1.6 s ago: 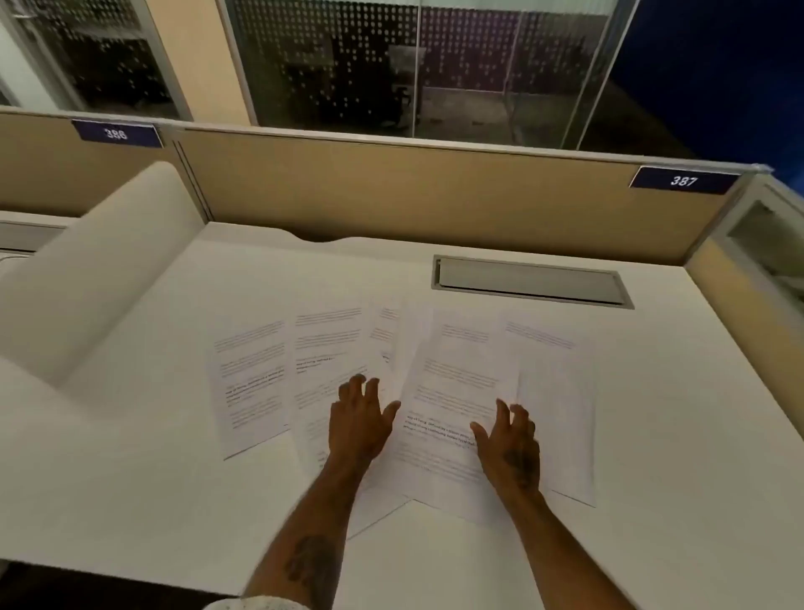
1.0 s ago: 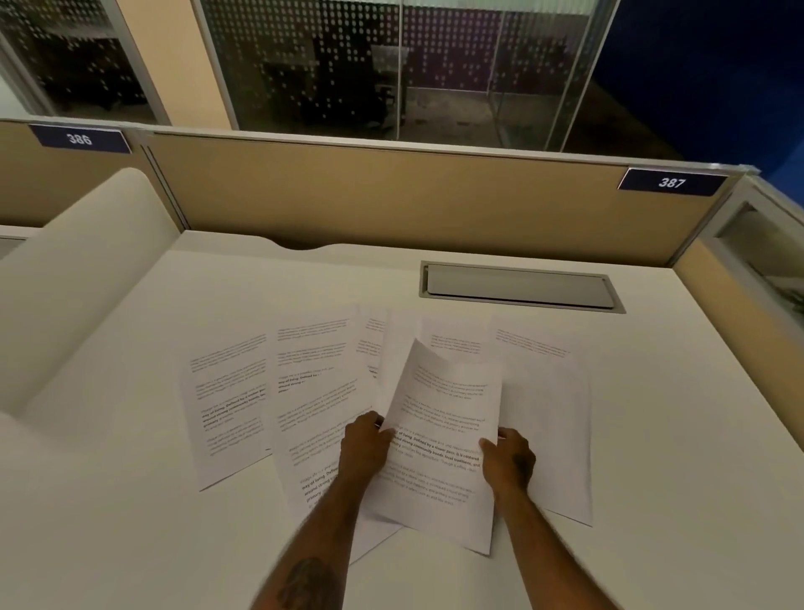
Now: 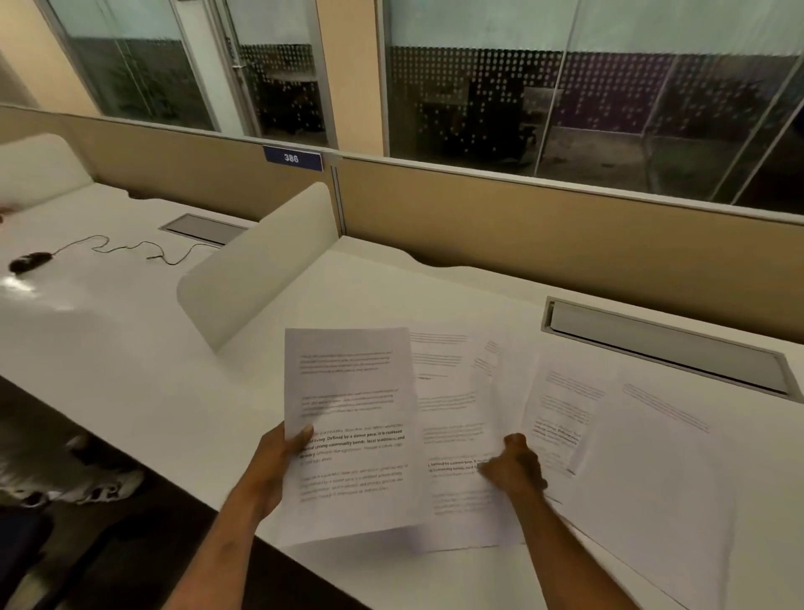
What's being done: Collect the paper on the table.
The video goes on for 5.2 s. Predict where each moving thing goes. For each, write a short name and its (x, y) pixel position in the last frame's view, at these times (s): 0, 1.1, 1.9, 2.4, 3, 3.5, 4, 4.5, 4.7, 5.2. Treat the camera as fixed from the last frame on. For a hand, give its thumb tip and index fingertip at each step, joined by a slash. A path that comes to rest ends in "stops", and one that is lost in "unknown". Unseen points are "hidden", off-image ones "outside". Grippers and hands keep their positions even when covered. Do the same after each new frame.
printed paper sheet / stack: (353, 433) (457, 391) (447, 381) (455, 384) (466, 383) (463, 376) (465, 363) (462, 383) (437, 385) (409, 369)
printed paper sheet: (459, 440) (453, 384) (440, 375) (443, 381) (454, 383) (452, 375) (439, 357) hidden hidden hidden
printed paper sheet: (653, 484) (653, 484) (735, 471) (655, 460) (637, 450) (664, 408) (543, 359) (471, 373) (446, 377) (416, 358)
printed paper sheet: hidden hidden (680, 459) (680, 459) (639, 437) (657, 389) (588, 340) hidden hidden hidden
printed paper sheet: (562, 421) (562, 421) (562, 421) (562, 421) (562, 421) (562, 421) (562, 421) (562, 421) (581, 433) (598, 368)
left hand: (317, 431)/(322, 420) (428, 385)/(426, 369) (413, 375)/(415, 364) (423, 376)/(424, 367) (436, 376)/(434, 369) (432, 369)/(432, 362) (455, 360)/(456, 351) (430, 383)/(428, 372) (406, 386)/(405, 378) (380, 370)/(380, 361)
right hand: (478, 466)/(507, 446) (540, 397)/(554, 398) (767, 479)/(791, 466) (572, 461)/(583, 454) (639, 489)/(692, 509) (687, 419)/(690, 414) (560, 374)/(556, 364) (552, 384)/(574, 375) (580, 466)/(627, 473) (620, 396)/(629, 392)

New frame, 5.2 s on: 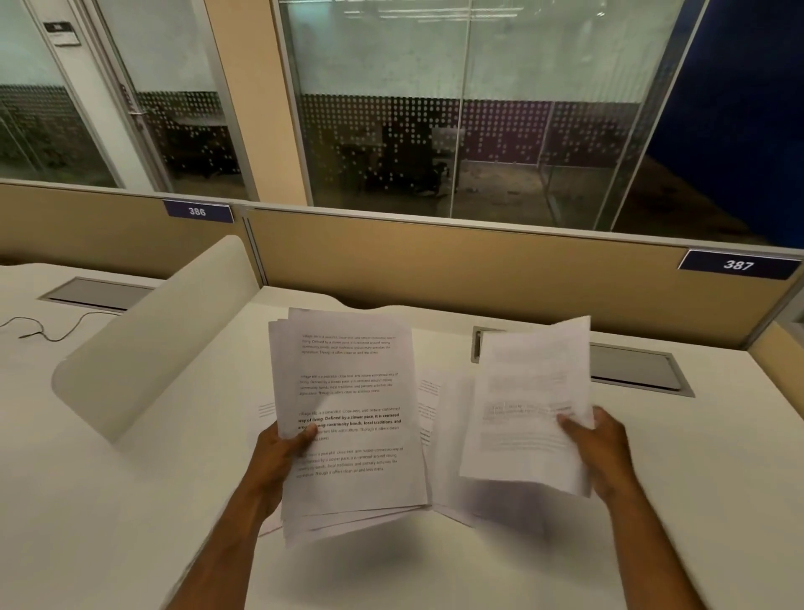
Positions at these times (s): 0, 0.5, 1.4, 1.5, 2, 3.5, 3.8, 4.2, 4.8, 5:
printed paper sheet / stack: (349, 424) (365, 408) (319, 412) (318, 410) (295, 419) (309, 402) (340, 402) (318, 424) (197, 459) (192, 460)
printed paper sheet: (530, 409) (350, 401) (314, 392) (313, 388) (292, 397) hidden hidden hidden hidden hidden
printed paper sheet: (471, 459) (471, 459) (501, 447) (520, 419) (443, 434) (388, 364) (327, 385) (302, 413) (170, 438) (160, 437)
printed paper sheet: (430, 415) (430, 415) (430, 415) (430, 415) (430, 415) (359, 369) hidden hidden hidden hidden
printed paper sheet: hidden hidden hidden hidden (383, 401) hidden hidden hidden (371, 432) (371, 428)
left hand: (317, 430)/(317, 418) (308, 397)/(326, 400) (285, 421)/(284, 410) (284, 418)/(283, 408) (259, 430)/(259, 420) (280, 407)/(280, 394) (285, 397)/(306, 406) (285, 444)/(283, 426) (150, 485)/(160, 467) (147, 482)/(153, 466)
right hand: (558, 420)/(566, 414) (412, 409)/(423, 398) (526, 468)/(546, 475) (541, 430)/(566, 427) (435, 449)/(437, 433) (448, 379)/(447, 367) (379, 404)/(401, 383) (347, 402)/(368, 374) (394, 441)/(423, 431) (396, 434)/(410, 432)

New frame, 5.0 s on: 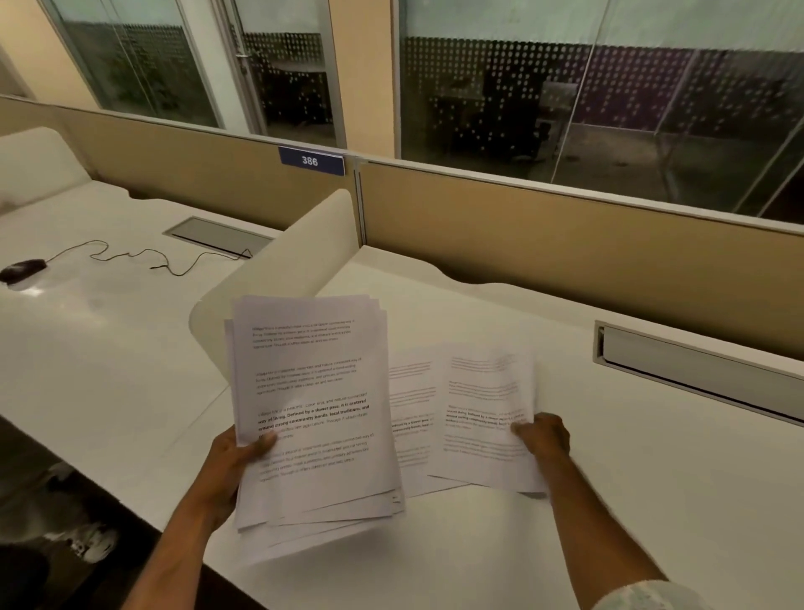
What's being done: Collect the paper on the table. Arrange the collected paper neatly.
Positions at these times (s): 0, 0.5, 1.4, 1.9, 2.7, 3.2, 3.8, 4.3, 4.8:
printed paper sheet / stack: (315, 423) (293, 420) (375, 400) (539, 450) (643, 477) (643, 465) (638, 467) (649, 466) (665, 477)
printed paper sheet: (315, 410) (292, 409) (374, 388) hidden hidden hidden hidden hidden hidden
printed paper sheet: (485, 419) (421, 425) (521, 364) (544, 437) hidden hidden hidden hidden hidden
printed paper sheet: (411, 421) (399, 441) (525, 370) hidden hidden hidden hidden hidden hidden
left hand: (277, 438)/(281, 422) (255, 438)/(260, 421) (339, 410)/(344, 394) (491, 412)/(504, 421) (596, 429)/(587, 396) (610, 414)/(601, 401) (601, 445)/(604, 425) (592, 396)/(595, 402) (579, 380)/(604, 410)
right hand: (511, 430)/(524, 430) (452, 430)/(474, 429) (567, 383)/(572, 367) (587, 460)/(593, 433) (750, 450)/(715, 422) (723, 435)/(699, 423) (692, 459)/(682, 443) (754, 443)/(729, 424) (787, 431)/(741, 443)

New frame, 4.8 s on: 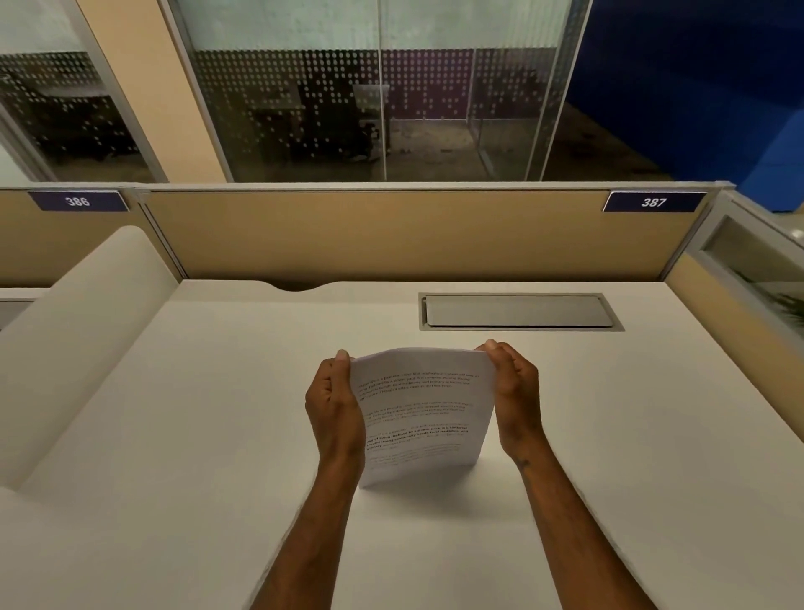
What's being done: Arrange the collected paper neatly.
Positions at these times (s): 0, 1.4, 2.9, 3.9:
printed paper sheet / stack: (421, 414) (425, 409) (417, 386) (413, 397)
left hand: (337, 357)/(366, 376) (353, 378)/(356, 369) (426, 332)/(427, 330) (355, 413)/(367, 411)
right hand: (492, 345)/(470, 365) (498, 395)/(486, 392) (458, 341)/(447, 334) (459, 403)/(450, 394)

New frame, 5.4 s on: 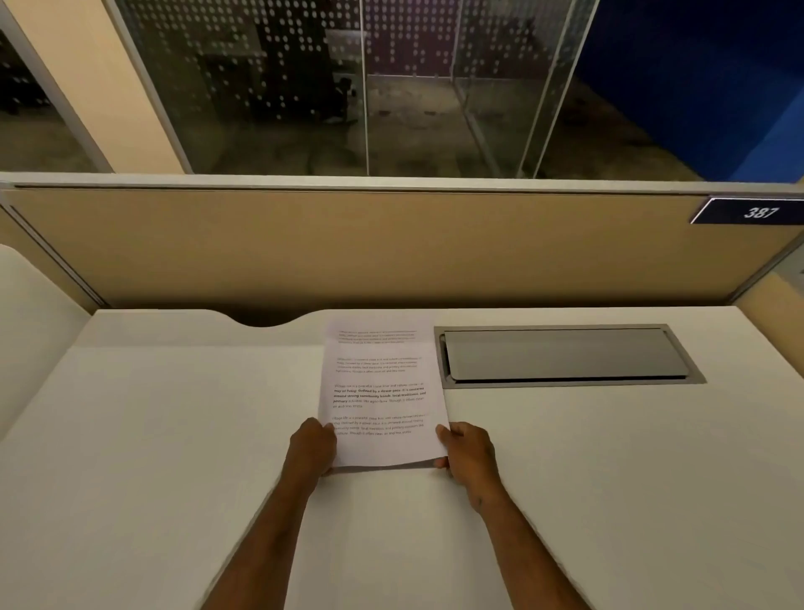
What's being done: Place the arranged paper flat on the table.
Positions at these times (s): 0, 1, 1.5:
left hand: (327, 425)/(323, 432) (310, 453)/(319, 463) (309, 454)/(317, 457)
right hand: (443, 430)/(438, 440) (448, 442)/(447, 441) (450, 446)/(446, 452)

